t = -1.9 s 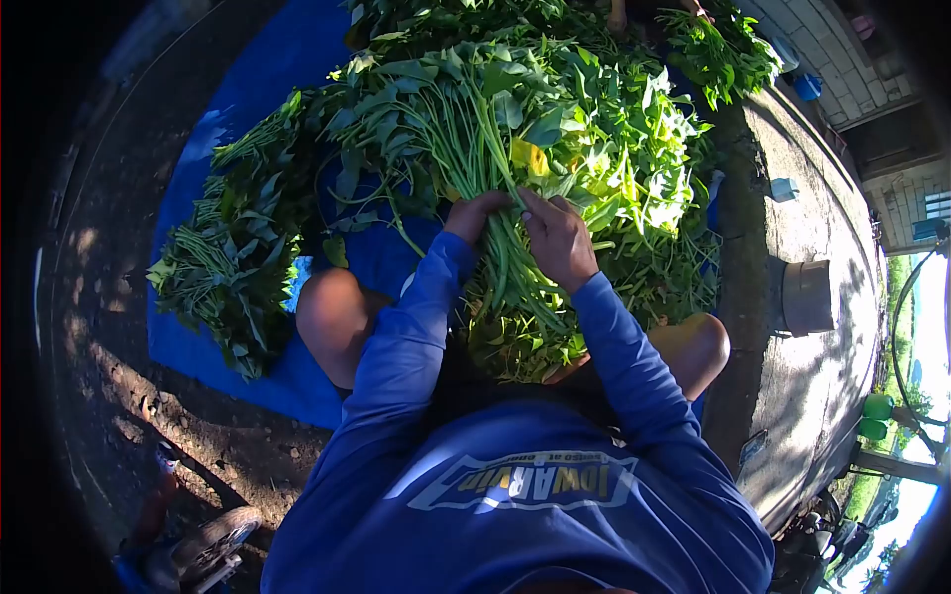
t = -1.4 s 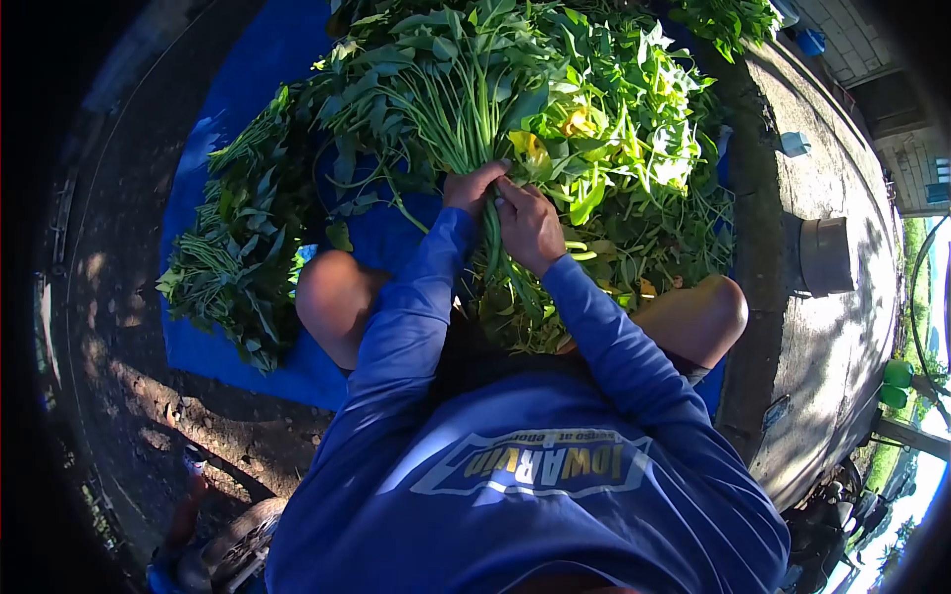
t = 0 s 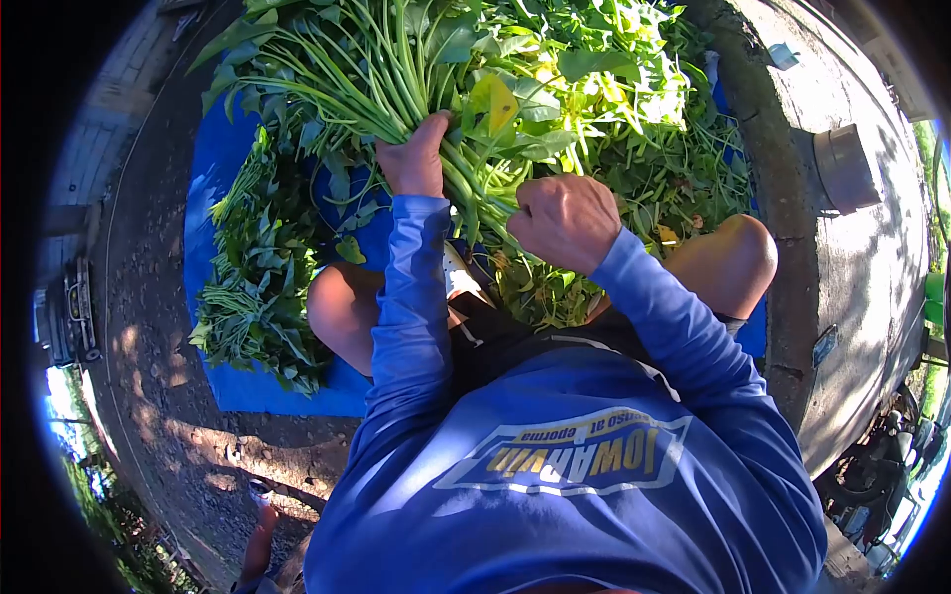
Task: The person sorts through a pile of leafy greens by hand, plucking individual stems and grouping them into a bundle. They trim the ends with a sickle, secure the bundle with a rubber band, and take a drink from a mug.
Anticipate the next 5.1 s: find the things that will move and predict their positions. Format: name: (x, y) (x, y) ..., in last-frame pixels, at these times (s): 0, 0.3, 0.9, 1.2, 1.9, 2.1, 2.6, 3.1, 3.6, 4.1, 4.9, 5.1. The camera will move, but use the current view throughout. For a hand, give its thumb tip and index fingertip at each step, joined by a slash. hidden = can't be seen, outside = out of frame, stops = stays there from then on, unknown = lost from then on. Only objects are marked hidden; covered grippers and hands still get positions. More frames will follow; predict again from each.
bunch of long-stemmed leafy greens: (389, 97) (399, 94) (372, 80) (367, 60) (559, 12) (577, 7) outside outside outside outside (678, 193) (636, 262)
left hand: (442, 113)/(411, 88) (445, 113)/(409, 88) (417, 103)/(401, 76) (420, 86)/(384, 56) (438, 22)/outside (487, 24)/(499, 4) outside outside outside outside (635, 157)/(670, 134) (554, 242)/(579, 211)
right hand: (529, 217)/(545, 221) (540, 254)/(552, 260) (510, 200)/(495, 174) (527, 243)/(528, 233) (678, 89)/(758, 10) (619, 126)/(703, 34) (616, 217)/(608, 208) (475, 307)/(457, 286) (371, 217)/(365, 214) (717, 202)/(697, 193) (753, 85)/(728, 69) (580, 206)/(603, 214)

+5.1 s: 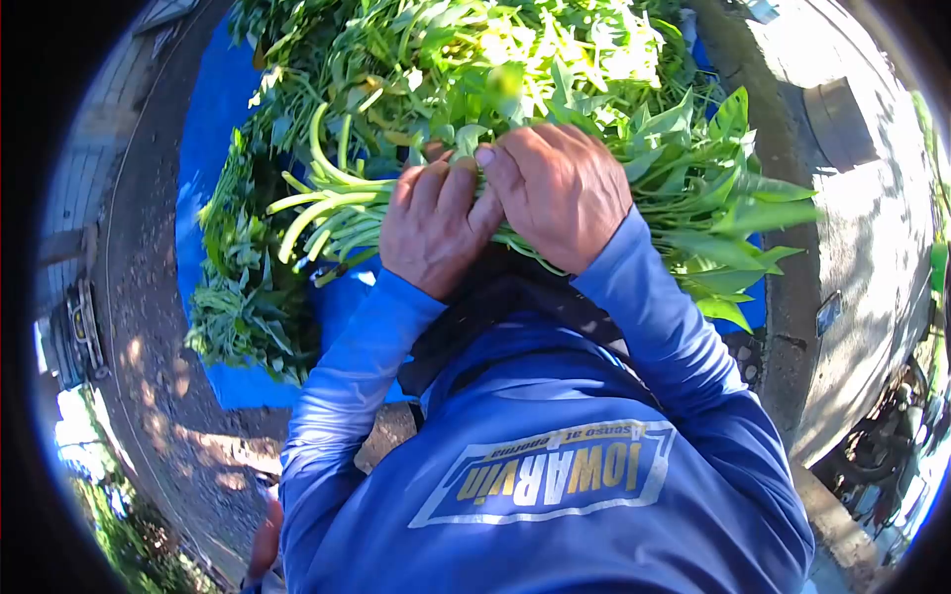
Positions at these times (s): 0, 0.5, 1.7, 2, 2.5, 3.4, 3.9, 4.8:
bunch of long-stemmed leafy greens: (572, 215) (502, 255) (465, 303) (486, 284) (493, 280) (528, 276) (552, 284) (541, 292)
left hand: (482, 203)/(502, 166) (467, 303)/(452, 259) (396, 287)/(383, 283) (448, 294)/(439, 260) (437, 272)/(415, 242) (530, 211)/(489, 220) (552, 260)/(547, 245) (550, 265)/(555, 256)
right hand: (493, 158)/(523, 164) (510, 280)/(498, 241) (479, 305)/(472, 283) (485, 289)/(451, 260) (487, 284)/(497, 261) (514, 297)/(524, 270) (597, 216)/(598, 181) (570, 349)/(549, 294)

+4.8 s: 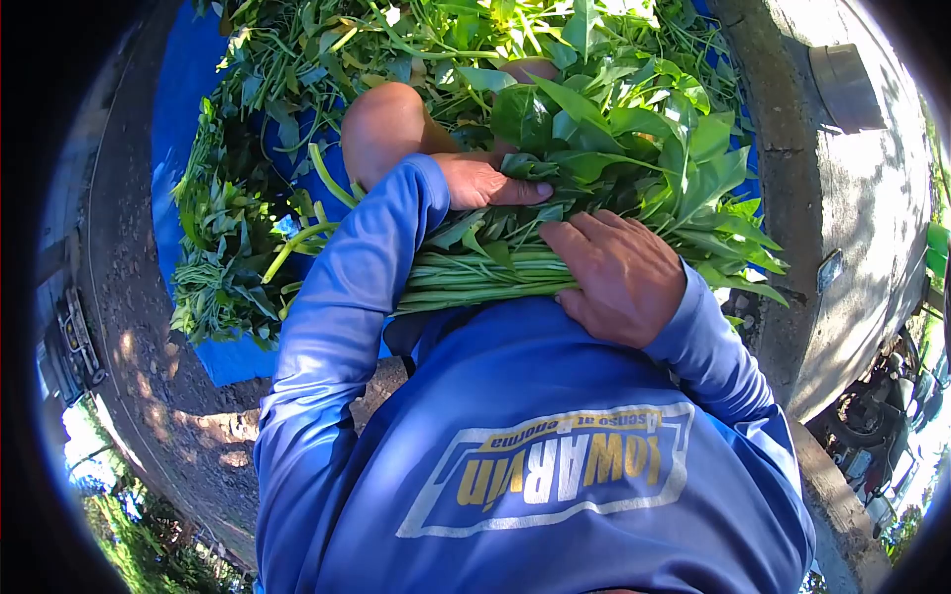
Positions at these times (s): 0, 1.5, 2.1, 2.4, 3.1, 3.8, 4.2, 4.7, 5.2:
bunch of long-stemmed leafy greens: (542, 230) (510, 181) (526, 225) (540, 225) (492, 211) (467, 217) (476, 219) (476, 231) (464, 229)
left hand: (551, 200)/(554, 192) (522, 153)/(512, 118) (504, 175)/(511, 144) (497, 174)/(525, 146) (387, 224)/(426, 135) (344, 251)/(373, 207) (406, 213)/(398, 179) (363, 236)/(357, 209) (352, 242)/(364, 225)
right hand: (578, 293)/(553, 231) (530, 217)/(506, 174) (561, 298)/(544, 272) outside (546, 198)/(505, 137) (530, 190)/(484, 130) (495, 220)/(475, 148) (452, 205)/(463, 165) (459, 193)/(457, 172)

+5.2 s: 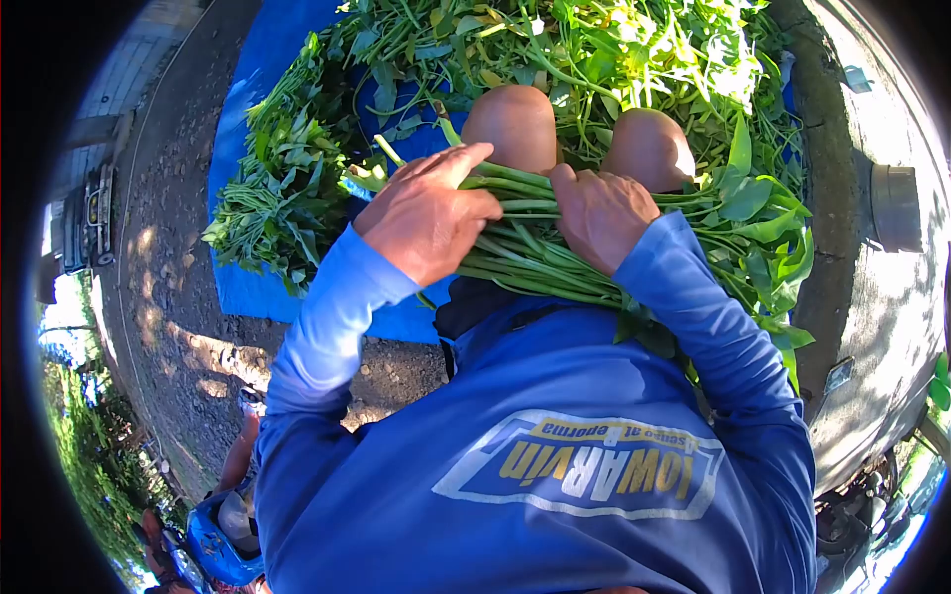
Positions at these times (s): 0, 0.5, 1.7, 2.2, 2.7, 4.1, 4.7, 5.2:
bunch of long-stemmed leafy greens: (572, 241) (599, 262) (623, 239) (626, 237) (625, 264) (611, 215) (571, 91) (505, 285)
left hand: (473, 215)/(488, 204) (620, 236)/(626, 165) (597, 227)/(604, 188) (615, 234)/(617, 189) (613, 299)/(640, 248) (458, 144)/(491, 119) (620, 68)/outside (607, 277)/(640, 218)
right hand: (570, 208)/(574, 190) (578, 244)/(574, 195) (733, 256)/(774, 179) (669, 268)/(655, 246) (837, 312)/(761, 264) (549, 227)/(552, 165) (537, 129)/outside (587, 358)/(588, 240)

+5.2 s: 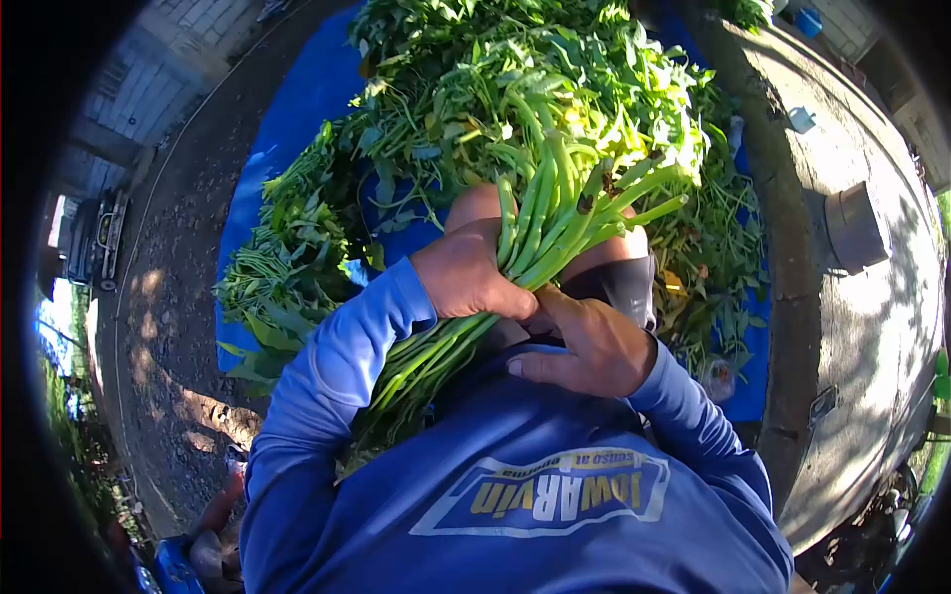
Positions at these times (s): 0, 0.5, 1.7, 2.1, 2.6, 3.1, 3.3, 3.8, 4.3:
bunch of long-stemmed leafy greens: (461, 315) (539, 358) (571, 340) (582, 336) (585, 330) (544, 351) (542, 350) (535, 298) (540, 300)
left hand: (532, 306)/(558, 265) (599, 360)/(602, 325) (589, 356)/(580, 302) (587, 354)/(585, 294) (590, 349)/(596, 291) (591, 349)/(589, 294) (590, 347)/(577, 298) (578, 286)/(592, 269) (580, 292)/(585, 282)
right hand: (524, 371)/(522, 285) (676, 291)/(668, 276) (636, 305)/(624, 284) (639, 316)/(632, 300) (638, 288)/(636, 280) (630, 314)/(622, 296) (630, 323)/(625, 306) (696, 259)/(708, 248) (581, 222)/(577, 212)

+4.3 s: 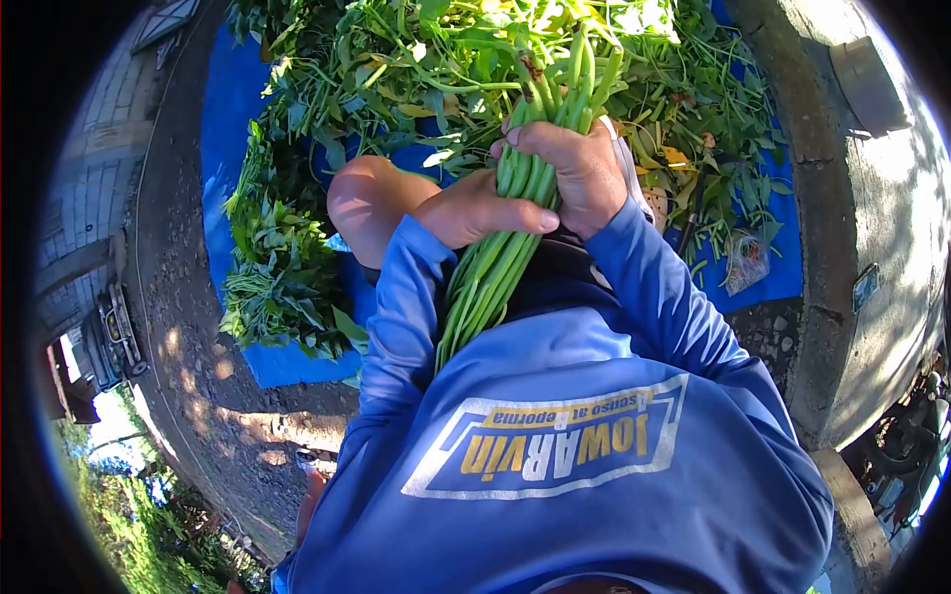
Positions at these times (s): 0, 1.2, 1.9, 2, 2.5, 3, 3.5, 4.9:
bunch of long-stemmed leafy greens: (498, 252) (313, 365) (450, 238) (449, 241) (451, 235) (448, 239) (441, 236) (483, 218)
left hand: (545, 229)/(554, 206) (307, 327)/(344, 260) (470, 223)/(495, 193) (470, 215)/(497, 191) (470, 209)/(494, 184) (461, 205)/(487, 170) (441, 215)/(471, 176) (522, 201)/(537, 170)
right hand: (518, 138)/(512, 125) (453, 177)/(444, 166) (483, 143)/(498, 153) (490, 144)/(500, 151) (467, 137)/(471, 119) (473, 127)/(472, 118) (492, 77)/(505, 97) (554, 98)/(583, 72)

